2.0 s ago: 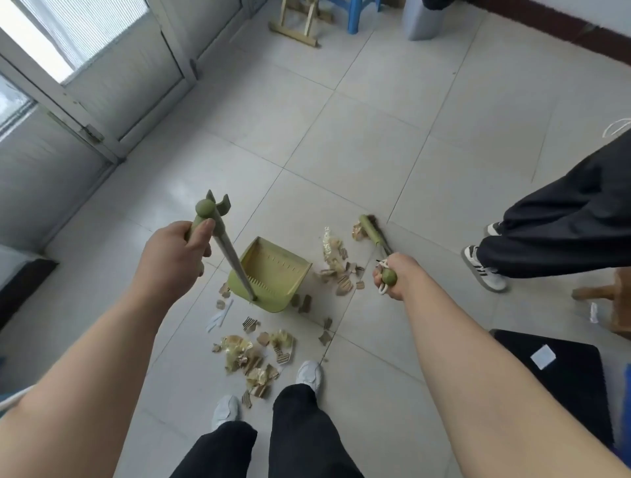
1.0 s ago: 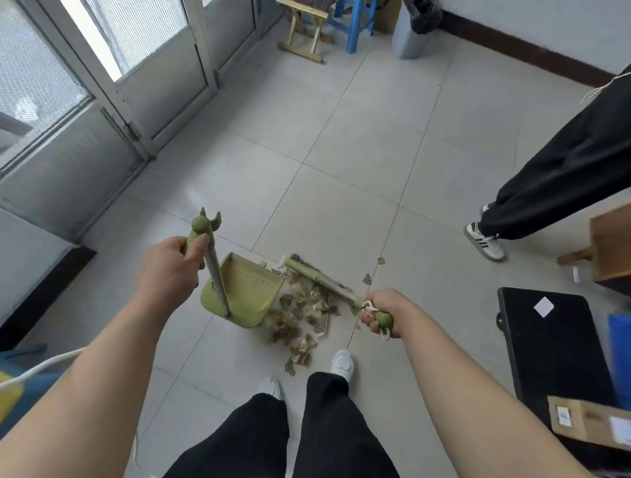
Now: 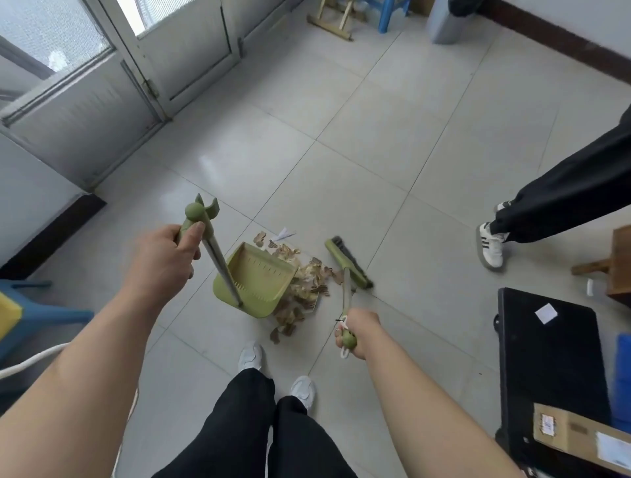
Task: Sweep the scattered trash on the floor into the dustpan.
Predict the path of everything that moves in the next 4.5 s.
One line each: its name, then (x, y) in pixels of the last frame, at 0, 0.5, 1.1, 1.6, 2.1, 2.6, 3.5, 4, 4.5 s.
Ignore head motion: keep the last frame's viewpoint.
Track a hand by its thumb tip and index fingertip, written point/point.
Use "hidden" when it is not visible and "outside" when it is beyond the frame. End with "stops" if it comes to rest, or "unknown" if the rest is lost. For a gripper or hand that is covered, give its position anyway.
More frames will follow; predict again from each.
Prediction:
green long-handled dustpan: (252, 282) (215, 302) (61, 310) outside outside (18, 310) (91, 317) (105, 337) (128, 352)
green broom with metal handle: (347, 276) (338, 293) (218, 315) (153, 374) (155, 329) (212, 257) (207, 263) (204, 265) (197, 311)
pile of cardboard and tape scraps: (301, 286) (277, 304) (185, 300) (138, 301) (123, 289) (173, 278) (182, 285) (192, 299) (187, 331)
left hand: (198, 220)/(198, 252) (159, 234)/(160, 267) (39, 237)/(33, 269) outside outside outside (68, 283)/(49, 308) (84, 307)/(65, 334) (108, 308)/(96, 335)
right hand: (350, 325)/(342, 322) (366, 338)/(359, 335) (236, 359)/(229, 346) (156, 381)/(167, 368) (174, 346)/(164, 334) (226, 294)/(216, 285) (248, 309)/(246, 317) (244, 301)/(238, 307) (272, 345)/(273, 353)

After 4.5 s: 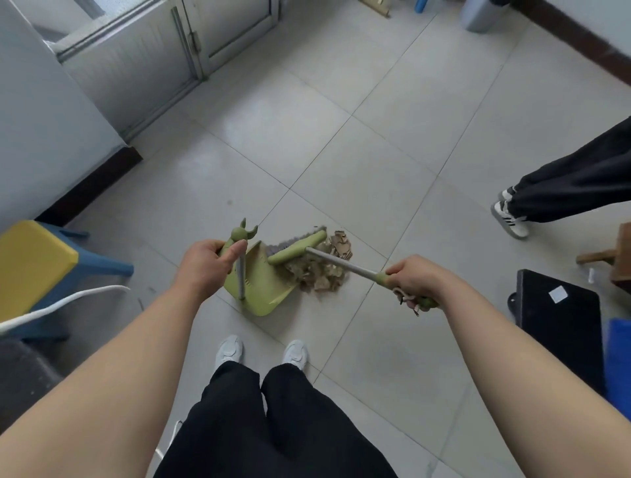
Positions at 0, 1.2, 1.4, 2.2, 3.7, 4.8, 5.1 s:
green long-handled dustpan: (259, 283) (282, 298) (283, 299) (272, 299) (246, 295) (264, 298) (253, 294)
green broom with metal handle: (315, 252) (335, 272) (332, 271) (322, 264) (343, 264) (315, 299) (336, 285)
pile of cardboard and tape scraps: (318, 266) (311, 290) (314, 293) (296, 291) (265, 293) (268, 304) (262, 294)
left hand: (245, 240)/(229, 266) (271, 247)/(250, 272) (269, 250)/(251, 275) (246, 252)/(235, 277) (233, 261)/(202, 276) (246, 262)/(221, 278) (229, 261)/(203, 281)
right hand: (395, 283)/(390, 292) (405, 311)/(395, 316) (416, 302)/(407, 299) (388, 284)/(390, 289) (389, 322)/(387, 331) (370, 367)/(370, 375) (368, 335)/(367, 346)

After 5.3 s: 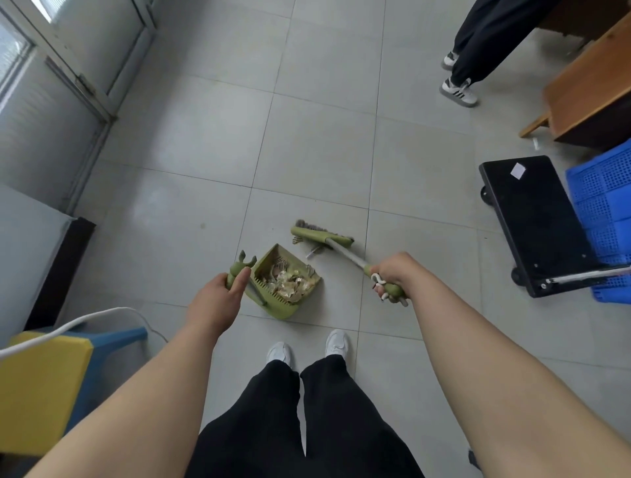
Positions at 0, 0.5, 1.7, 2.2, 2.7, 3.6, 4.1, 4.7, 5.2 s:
green long-handled dustpan: (280, 285) (280, 291) (279, 312) (265, 322) (230, 311) (204, 317) (196, 312) (206, 292) (194, 302)
green broom with metal handle: (335, 245) (316, 273) (322, 303) (337, 300) (312, 295) (273, 310) (278, 275) (243, 281) (296, 284)
pile of cardboard and tape scraps: (289, 281) (289, 292) (287, 310) (274, 319) (240, 309) (209, 314) (202, 308) (213, 291) (199, 301)
left hand: (246, 268)/(235, 295) (256, 267)/(247, 287) (244, 285)/(233, 298) (226, 298)/(215, 309) (191, 290)/(178, 302) (177, 293)/(165, 303) (163, 286)/(150, 302) (165, 277)/(160, 291) (160, 285)/(148, 297)
right hand: (374, 276)/(377, 283) (386, 297)/(389, 301) (398, 331)/(398, 333) (408, 326)/(412, 340) (342, 339)/(339, 347) (328, 368)/(329, 382) (312, 320)/(310, 328) (297, 318)/(297, 328) (343, 332)/(339, 341)

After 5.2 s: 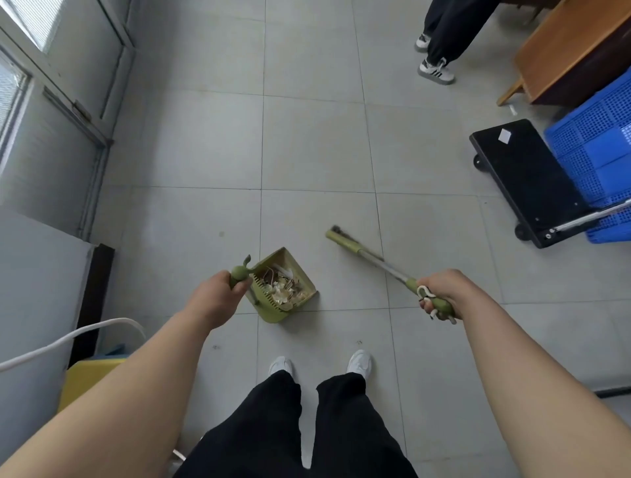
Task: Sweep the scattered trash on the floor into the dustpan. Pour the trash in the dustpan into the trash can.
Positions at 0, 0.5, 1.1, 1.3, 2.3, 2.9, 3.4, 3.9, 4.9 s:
green long-handled dustpan: (277, 288) (275, 298) (259, 311) (255, 308) (248, 282) (290, 189) (356, 76) outside outside
green broom with metal handle: (367, 255) (314, 297) (351, 248) (327, 238) (298, 263) (353, 141) (420, 5) outside outside
pile of cardboard and tape scraps: (282, 287) (282, 299) (266, 308) (262, 306) (253, 281) (298, 187) (365, 74) outside outside
left hand: (246, 277)/(234, 291) (245, 282)/(232, 298) (212, 299)/(205, 310) (200, 298)/(193, 309) (195, 270)/(191, 293) (232, 142)/(224, 174) (298, 11)/(288, 48) outside outside
right hand: (421, 290)/(423, 296) (385, 316)/(389, 325) (393, 283)/(391, 284) (363, 266)/(361, 268) (385, 266)/(389, 274) (423, 147)/(425, 149) (467, 11)/(472, 1) outside outside

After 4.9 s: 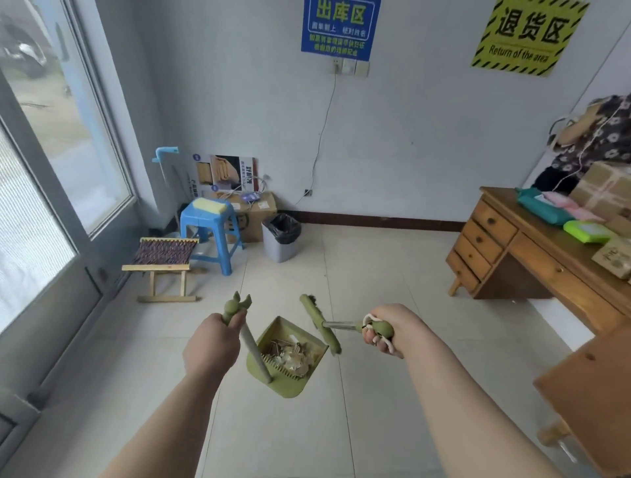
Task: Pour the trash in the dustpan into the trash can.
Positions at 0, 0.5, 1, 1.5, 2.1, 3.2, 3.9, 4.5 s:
green long-handled dustpan: (285, 359) (292, 252) (289, 190) (302, 169) (299, 164) (292, 161) stops
green broom with metal handle: (333, 324) (323, 224) (323, 180) (323, 153) (318, 140) (306, 141) stops
pile of cardboard and tape scraps: (290, 357) (298, 290) (297, 236) (302, 209) (298, 203) (293, 198) (283, 206) (283, 212)
left hand: (239, 308)/(231, 332) (255, 216)/(252, 231) (262, 163)/(257, 177) (265, 151)/(267, 162) (259, 161)/(263, 166) (246, 177)/(253, 176) (243, 177)/(248, 183) (245, 180)/(249, 184)
right hand: (372, 328)/(372, 328) (350, 228)/(349, 222) unknown

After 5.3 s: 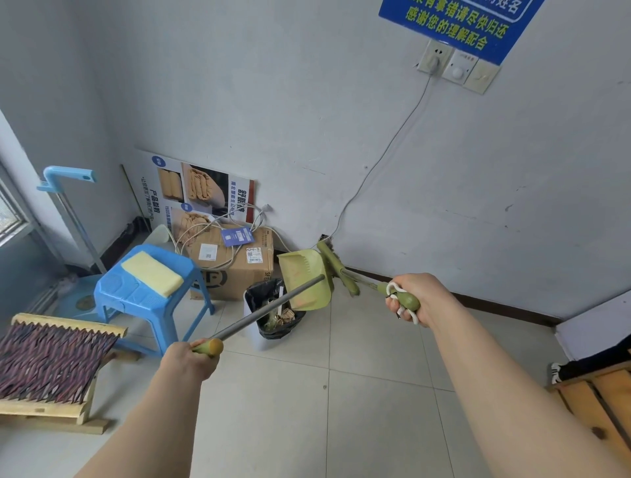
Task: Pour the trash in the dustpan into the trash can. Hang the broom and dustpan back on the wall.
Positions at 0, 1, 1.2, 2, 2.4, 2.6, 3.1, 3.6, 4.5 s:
green long-handled dustpan: (306, 281) (369, 294) (407, 293) (487, 281) (493, 242) (496, 230) (518, 208) (532, 203) (543, 180)
green broom with metal handle: (352, 275) (430, 292) (464, 289) (565, 262) (565, 210) (562, 194) (577, 173) (589, 161) (596, 148)
left hand: (186, 345)/(201, 341) (326, 228)/(323, 252) (388, 228)/(372, 251) (503, 220)/(492, 221) (534, 198)/(522, 200) (542, 190)/(531, 193) (575, 181)/(547, 175) (569, 171)/(557, 166) (571, 161)/(552, 161)
right hand: (398, 294)/(393, 292) (480, 304)/(485, 302) (518, 284)/(526, 283) (607, 200)/(609, 210) (618, 155)/(608, 163) (620, 147)/(608, 154) (626, 130)/(618, 135) outside/(622, 127) outside

